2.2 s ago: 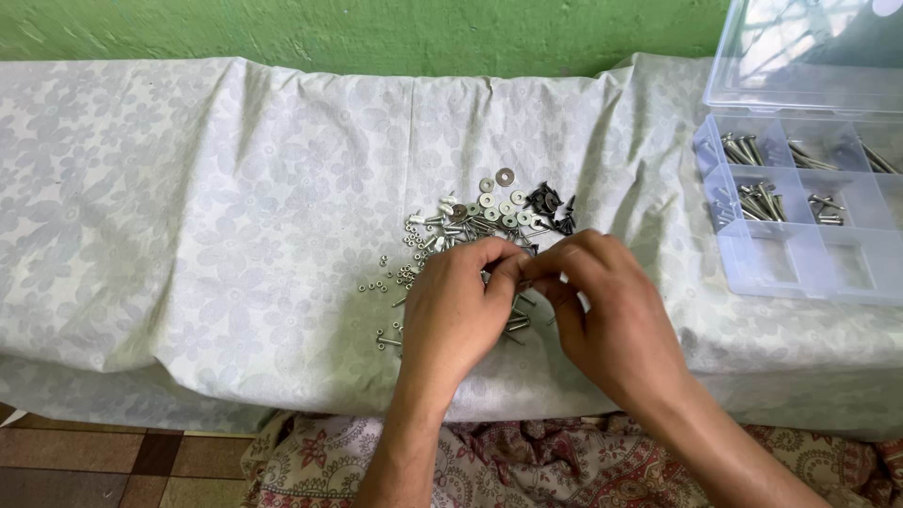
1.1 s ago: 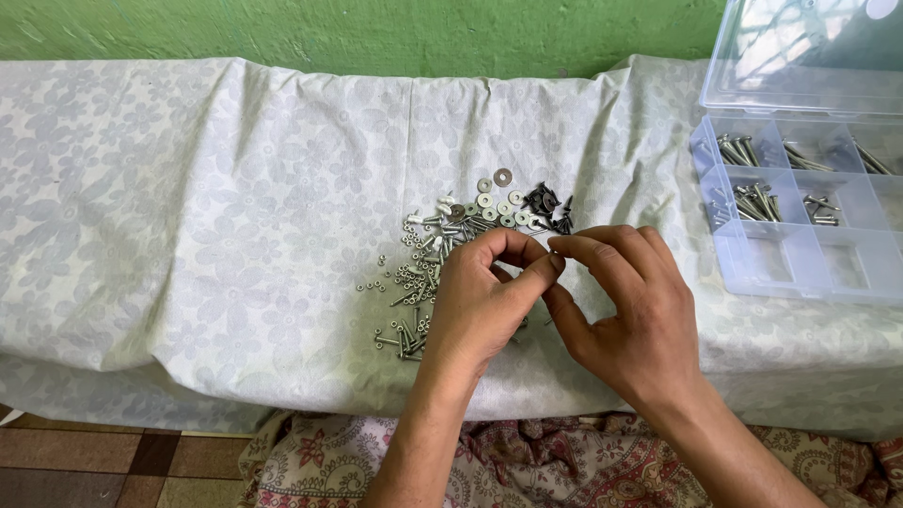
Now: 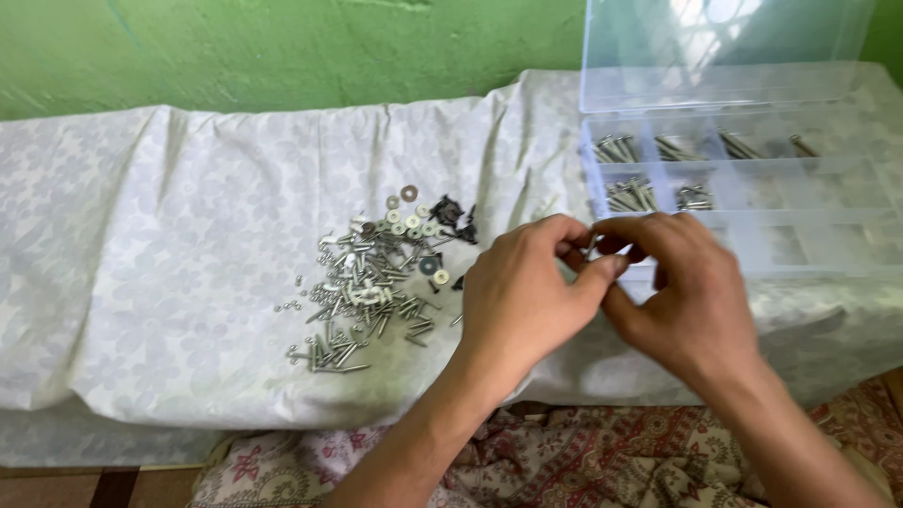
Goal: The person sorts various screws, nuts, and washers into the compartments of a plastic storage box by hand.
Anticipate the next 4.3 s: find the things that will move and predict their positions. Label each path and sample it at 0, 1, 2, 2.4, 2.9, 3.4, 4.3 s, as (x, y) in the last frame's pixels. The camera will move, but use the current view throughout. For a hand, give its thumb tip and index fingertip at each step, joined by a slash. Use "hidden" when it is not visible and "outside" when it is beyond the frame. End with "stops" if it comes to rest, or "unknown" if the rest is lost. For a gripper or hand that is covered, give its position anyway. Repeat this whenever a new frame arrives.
short silver screw: hidden hidden hidden hidden (437, 272) (434, 284) (515, 266)
left hand: (613, 268)/(587, 257) (495, 258)/(496, 253) (402, 254)/(413, 254) (431, 275)/(440, 274) (435, 278)/(448, 278) (437, 279)/(446, 284) (513, 271)/(513, 271)
right hand: (602, 277)/(596, 234) (562, 276)/(559, 260) (419, 326)/(415, 317) (439, 285)/(448, 277) (429, 286)/(434, 262) (430, 309)/(435, 268) (506, 291)/(520, 253)

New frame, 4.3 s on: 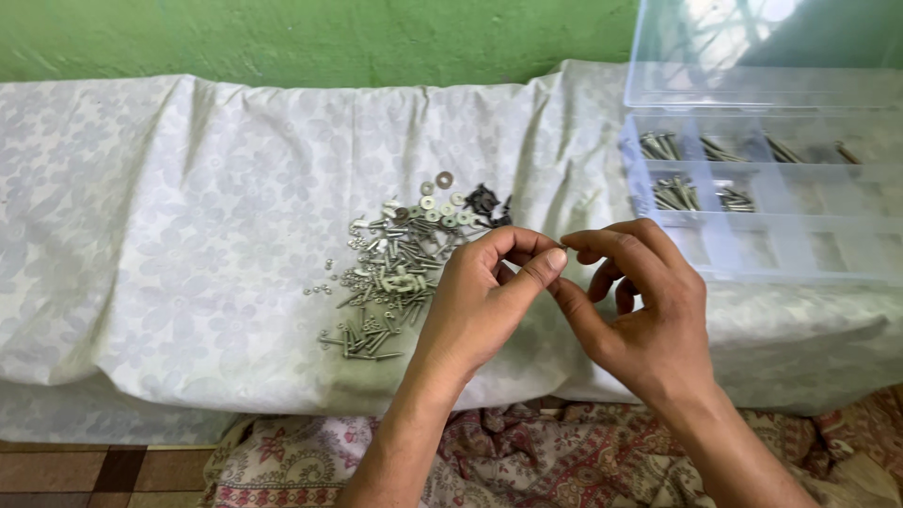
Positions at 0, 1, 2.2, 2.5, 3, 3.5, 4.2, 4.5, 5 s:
short silver screw: (560, 254) (729, 195) hidden hidden hidden hidden hidden hidden hidden
short silver screw: hidden hidden hidden hidden (495, 263) (505, 248) (501, 253) (537, 249) (597, 243)
left hand: (559, 259)/(554, 260) (737, 176)/(728, 180) (451, 230)/(467, 230) (449, 232)/(465, 232) (483, 263)/(489, 257) (506, 260)/(505, 256) (504, 252)/(509, 249) (512, 260)/(505, 256) (530, 258)/(524, 253)
right hand: (550, 279)/(568, 241) (719, 211)/(740, 173) (473, 335)/(468, 320) (475, 331)/(479, 322) (513, 269)/(504, 256) (512, 271)/(508, 238) (507, 271)/(501, 230) (504, 274)/(501, 233) (524, 279)/(522, 236)

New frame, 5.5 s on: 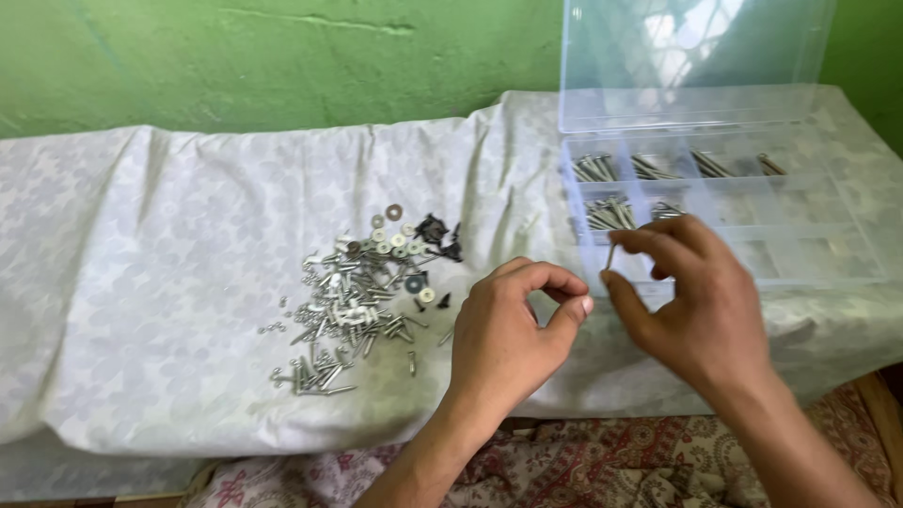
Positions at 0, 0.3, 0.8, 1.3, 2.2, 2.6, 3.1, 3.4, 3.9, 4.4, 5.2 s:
short silver screw: (610, 257) (683, 194) hidden hidden hidden hidden hidden hidden hidden hidden hidden
short silver screw: hidden hidden hidden hidden hidden (448, 287) (466, 286) (476, 286) (494, 285) (643, 235) hidden
left hand: (583, 310)/(576, 303) (642, 260)/(634, 255) (487, 295)/(480, 287) (429, 281)/(424, 277) (446, 293)/(459, 309) (450, 279)/(458, 278) (459, 285)/(462, 285) (460, 293)/(461, 284) (495, 304)/(493, 283) (646, 290)/(633, 234) (393, 264)/(396, 240)
right hand: (614, 279)/(616, 237) (677, 219)/(694, 177) (584, 275)/(582, 254) (449, 379)/(429, 366) (467, 299)/(452, 295) (462, 298)/(453, 271) (452, 304)/(453, 267) (453, 309)/(451, 275) (499, 309)/(496, 267) (649, 252)/(644, 214) (490, 335)/(466, 320)

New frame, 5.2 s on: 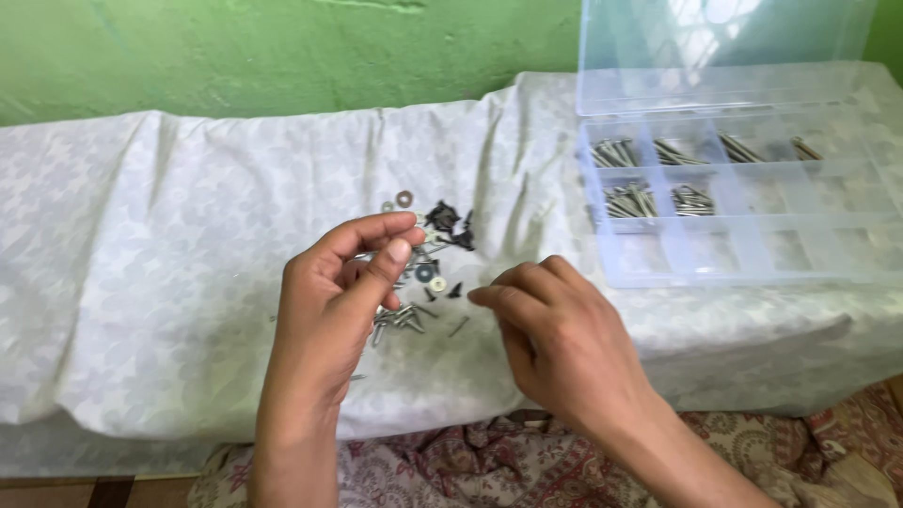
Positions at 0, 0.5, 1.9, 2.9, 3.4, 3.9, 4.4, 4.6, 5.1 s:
short silver screw: hidden hidden hidden (470, 282) (494, 282) (612, 244) (697, 196) hidden hidden
left hand: (409, 241)/(412, 217) (382, 240)/(394, 224) (458, 274)/(463, 242) (481, 290)/(470, 236) (507, 288)/(493, 239) (618, 265)/(606, 225) (662, 169)/(680, 143) (659, 166)/(681, 142) (489, 239)/(499, 217)
right hand: (507, 316)/(483, 300) (412, 350)/(392, 334) (462, 282)/(457, 260) (473, 314)/(474, 267) (498, 311)/(498, 266) (611, 272)/(619, 229) (698, 219)/(703, 179) (689, 213)/(695, 177) (598, 257)/(598, 239)

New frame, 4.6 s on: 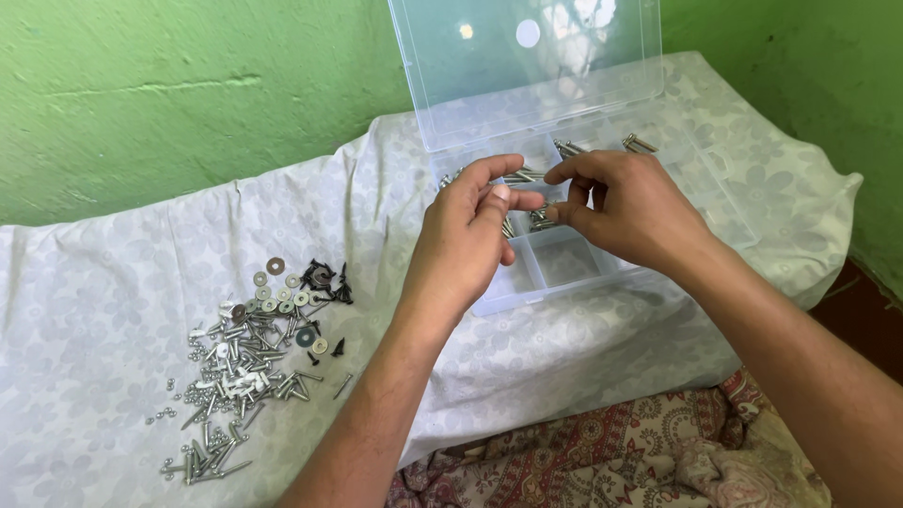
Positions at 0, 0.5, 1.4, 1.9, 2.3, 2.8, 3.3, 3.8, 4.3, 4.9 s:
left hand: (502, 187)/(521, 160) (365, 284)/(377, 259) (242, 384)/(259, 384) (252, 373)/(267, 378) (266, 371)/(279, 377) (299, 377)/(303, 368) (303, 378)/(296, 384) (288, 376)/(293, 360) (291, 376)/(298, 360) (302, 366)/(300, 366)
right hand: (553, 219)/(553, 184) (472, 279)/(471, 261) (302, 435)/(285, 418) (305, 425)/(315, 414) (309, 411)/(322, 398) (318, 381)/(332, 375) (298, 398)/(315, 385) (315, 388)/(329, 383) stops

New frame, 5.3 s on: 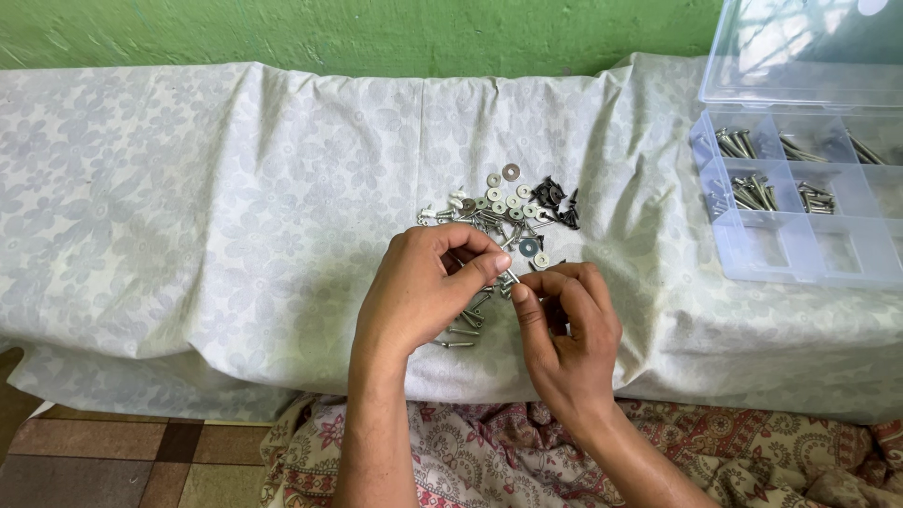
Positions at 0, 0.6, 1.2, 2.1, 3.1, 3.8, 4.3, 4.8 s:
short silver screw: (511, 275) (513, 277) (569, 249) hidden hidden hidden hidden hidden
left hand: (503, 264)/(498, 263) (507, 276)/(511, 258) (565, 244)/(564, 231) (789, 151)/(792, 147) (447, 251)/(454, 246) (462, 261)/(462, 250) (480, 256)/(464, 201) (462, 241)/(451, 200)
right hand: (517, 290)/(526, 288) (518, 289)/(526, 290) (573, 262)/(578, 265) (832, 182)/(830, 180) (450, 337)/(446, 325) (487, 279)/(495, 260) (473, 288)/(471, 242) (469, 279)/(470, 233)

